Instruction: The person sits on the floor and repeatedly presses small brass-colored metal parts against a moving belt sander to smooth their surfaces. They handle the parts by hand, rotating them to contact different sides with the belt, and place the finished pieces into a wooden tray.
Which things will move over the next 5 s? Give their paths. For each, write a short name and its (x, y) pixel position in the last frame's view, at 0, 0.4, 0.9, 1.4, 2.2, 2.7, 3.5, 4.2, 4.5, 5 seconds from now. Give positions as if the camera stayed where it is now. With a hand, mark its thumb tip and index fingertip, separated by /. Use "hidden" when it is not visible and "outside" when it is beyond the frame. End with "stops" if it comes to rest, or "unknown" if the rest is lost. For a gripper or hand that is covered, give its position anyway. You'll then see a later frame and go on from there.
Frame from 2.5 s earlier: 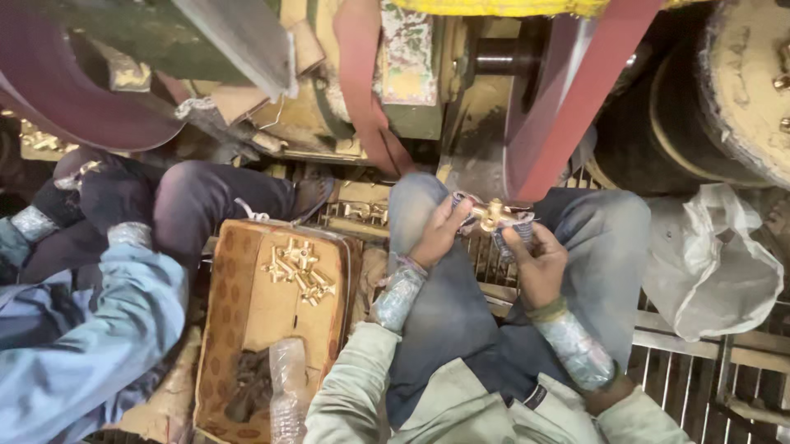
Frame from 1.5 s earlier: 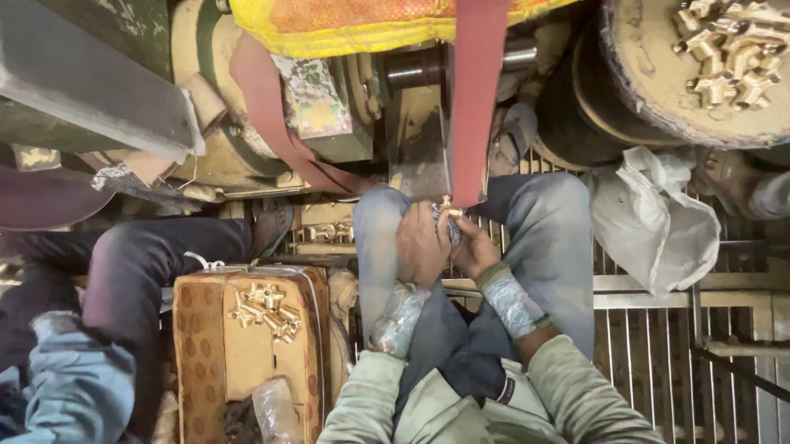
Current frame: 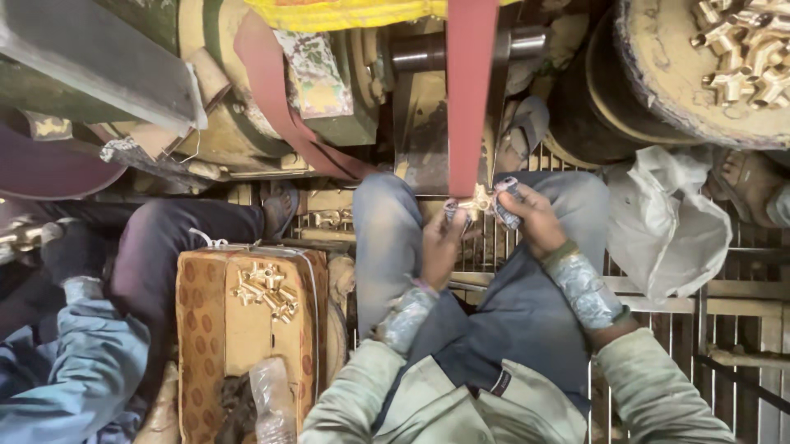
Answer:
brass cross-shaped pipe fitting: (479, 202) (477, 198) (462, 218) (456, 204) (447, 209) (458, 205) (449, 239) (459, 244) (451, 256) (469, 247)
small blue-purple cloth rag: (453, 211) (464, 204) (437, 216) (432, 202) (424, 209) (434, 198) (419, 228) (428, 242) (422, 245) (440, 250)
small blue-purple cloth rag: (505, 202) (500, 196) (494, 224) (479, 215) (479, 212) (485, 206) (488, 253) (484, 258) (481, 267) (488, 274)
left hand: (460, 212)/(468, 199) (460, 195)/(468, 186) (438, 219)/(448, 205) (445, 205)/(444, 195) (434, 219)/(434, 197) (443, 199)/(448, 199) (427, 240)/(438, 219) (436, 254)/(440, 231) (430, 251)/(437, 238) (449, 248)/(447, 229)
right hand: (502, 196)/(493, 189) (487, 196)/(494, 190) (480, 238)/(486, 212) (480, 208)/(474, 200) (476, 223)/(477, 204) (482, 203)/(474, 199) (474, 266)/(484, 237) (469, 270)/(482, 249) (485, 275)/(478, 255) (477, 276)/(490, 257)

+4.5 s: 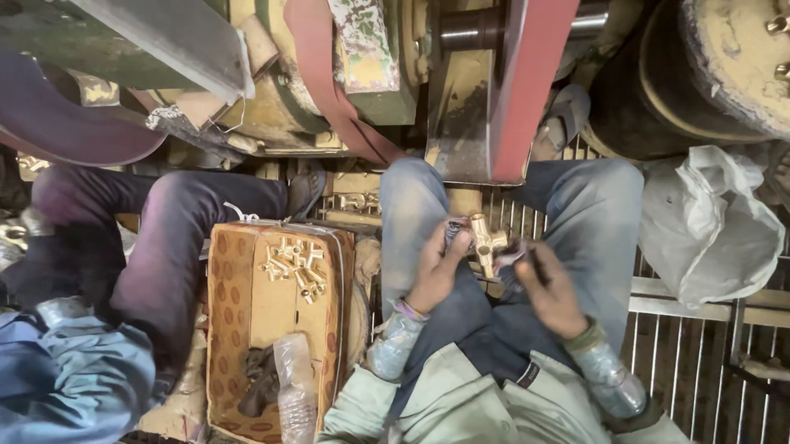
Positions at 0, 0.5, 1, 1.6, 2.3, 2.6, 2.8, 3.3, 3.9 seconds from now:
brass cross-shaped pipe fitting: (484, 244) (503, 237) (508, 232) (502, 189) (518, 187) (494, 199) (491, 190) (488, 184) (486, 233)
small blue-purple cloth rag: (456, 232) (473, 237) (475, 226) (481, 195) (506, 208) (463, 203) (464, 192) (480, 190) hidden
small blue-purple cloth rag: (513, 257) (520, 265) (546, 238) (537, 186) (541, 201) (528, 211) (522, 200) (499, 205) (500, 255)
left hand: (464, 237)/(471, 226) (483, 236)/(481, 218) (484, 228)/(490, 223) (479, 186)/(491, 191) (498, 186)/(518, 184) (464, 197)/(480, 193) (467, 182)/(480, 184) (490, 186)/(477, 174) (481, 263)/(475, 241)
right hand: (518, 265)/(511, 245) (508, 266)/(523, 248) (538, 249)/(539, 226) (533, 187)/(528, 182) (526, 199)/(545, 188) (519, 221)/(526, 205) (516, 199)/(515, 194) (510, 188)/(499, 182) (505, 249)/(484, 255)

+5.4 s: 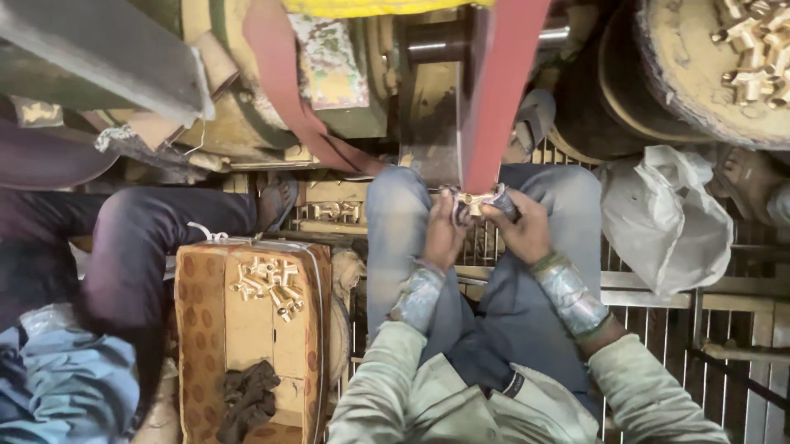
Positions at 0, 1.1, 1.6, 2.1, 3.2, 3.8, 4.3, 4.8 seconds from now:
brass cross-shaped pipe fitting: (475, 201) (460, 205) (465, 205) (455, 229) (471, 234) (453, 202) (452, 209) (449, 211)
small blue-purple cloth rag: (458, 207) (425, 202) (454, 213) (418, 237) (439, 232) (422, 198) (436, 210) (421, 206)
small blue-purple cloth rag: (501, 203) (483, 216) (473, 227) (481, 236) (506, 239) (475, 216) (460, 227) (478, 223)
left hand: (443, 190)/(462, 192) (426, 197)/(438, 197) (462, 214)/(447, 201) (430, 244)/(425, 221) (440, 231)/(453, 221) (431, 192)/(437, 195) (442, 205)/(435, 199) (425, 203)/(438, 203)
right hand: (485, 209)/(491, 195) (474, 217)/(471, 208) (478, 217)/(469, 209) (478, 241)/(467, 222) (496, 247)/(503, 233) (475, 213)/(471, 203) (472, 207)/(459, 201) (471, 226)/(474, 221)

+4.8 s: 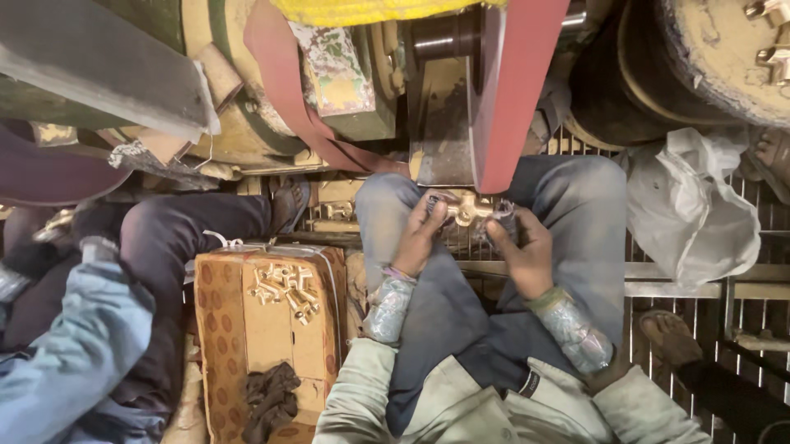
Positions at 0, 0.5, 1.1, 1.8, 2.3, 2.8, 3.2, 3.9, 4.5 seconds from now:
brass cross-shaped pipe fitting: (468, 210) (471, 195) (454, 257) (462, 248) (498, 211) (527, 209) (516, 199) (499, 187) (524, 211)
small blue-purple cloth rag: (438, 206) (441, 190) (430, 242) hidden hidden (495, 214) (489, 205) (471, 198) (490, 219)
small blue-purple cloth rag: (499, 221) (499, 203) (499, 268) hidden hidden (557, 215) (545, 199) (516, 194) hidden
left hand: (443, 203)/(456, 202) (447, 186)/(457, 186) (433, 240)/(446, 237) (496, 230)/(504, 221) (502, 231)/(500, 213) (508, 225)/(509, 201) (503, 207)/(503, 199) (490, 202)/(481, 195) (504, 229)/(504, 206)
right hand: (491, 224)/(494, 218) (494, 197)/(491, 196) (511, 268)/(494, 255) (497, 285)/(486, 276) (523, 270)/(520, 259) (538, 228)/(544, 200) (526, 211)/(524, 195) (517, 176)/(504, 189) (555, 234)/(549, 211)

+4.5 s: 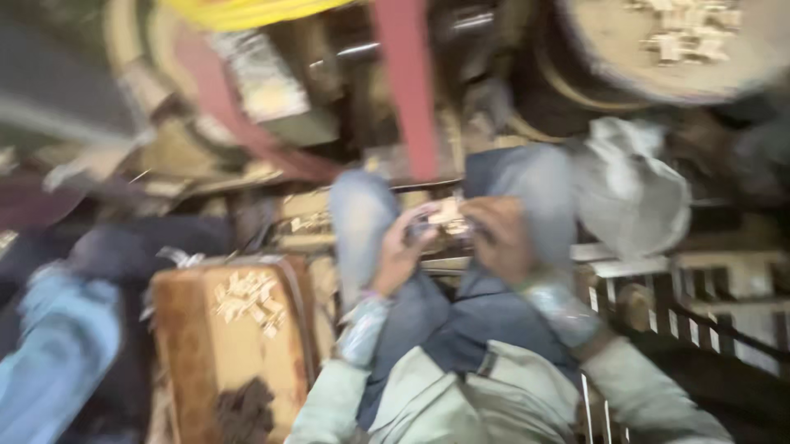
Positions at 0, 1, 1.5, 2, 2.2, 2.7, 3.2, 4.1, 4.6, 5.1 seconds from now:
brass cross-shaped pipe fitting: (448, 216) (452, 204) (441, 251) (446, 240) (454, 243) (443, 192) (444, 197) (447, 198) (438, 193) (449, 187)
small blue-purple cloth rag: (421, 227) (424, 213) (414, 268) (413, 267) (418, 241) (418, 201) (420, 199) (418, 213) (415, 200) (419, 199)
small blue-purple cloth rag: hidden (477, 199) (464, 238) (466, 254) (480, 247) (462, 186) (464, 188) (472, 192) (460, 181) (471, 187)
left hand: (433, 235)/(433, 214) (435, 212)/(435, 205) (411, 264)/(428, 258) (421, 267)/(416, 246) (422, 251)/(425, 229) (431, 203)/(432, 193) (431, 198)/(432, 191) (430, 211)/(428, 200) (428, 196)/(430, 192) (430, 201)/(432, 195)
right hand: (478, 234)/(467, 212) (463, 188)/(458, 191) (457, 253)/(450, 227) (449, 260)/(453, 237) (464, 260)/(465, 231) (461, 197)/(451, 175) (456, 189)/(449, 188) (460, 205)/(455, 181) (451, 183)/(451, 177) (462, 174)/(462, 191)

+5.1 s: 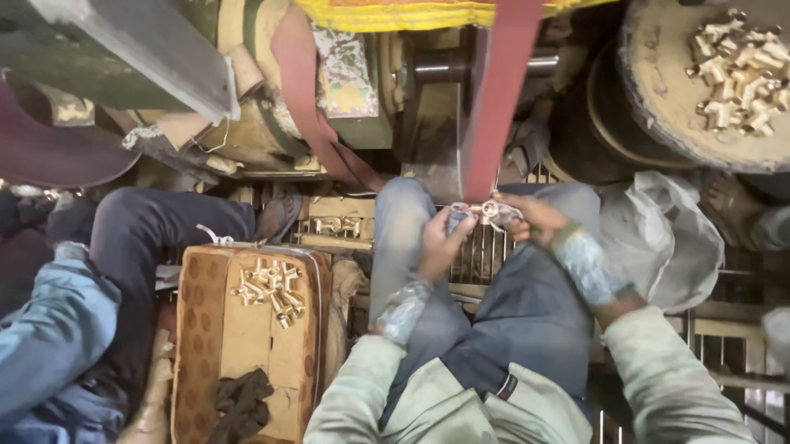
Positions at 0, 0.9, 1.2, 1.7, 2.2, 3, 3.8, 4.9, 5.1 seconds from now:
brass cross-shaped pipe fitting: (488, 212) (486, 282) (480, 283) (476, 288) (465, 293) (460, 262) (457, 222) (455, 258) (445, 267)
small blue-purple cloth rag: (458, 218) (442, 274) (440, 267) (438, 268) (427, 283) (431, 259) (427, 217) (424, 250) (419, 248)
small blue-purple cloth rag: (507, 216) (524, 287) (510, 293) (503, 304) (496, 312) (486, 286) (474, 240) (473, 283) (467, 293)
left hand: (469, 222)/(470, 217) (454, 278)/(456, 263) (448, 271)/(454, 257) (443, 267)/(454, 260) (434, 278)/(446, 277) (434, 251)/(446, 251) (437, 210)/(440, 218) (427, 241)/(436, 241) (423, 243)/(437, 243)
right hand: (500, 201)/(498, 218) (526, 297)/(513, 269) (494, 306)/(504, 272) (495, 313)/(499, 293) (498, 308)/(487, 303) (486, 278)/(479, 275) (477, 230)/(468, 226) (468, 278)/(475, 271) (458, 293)/(467, 276)

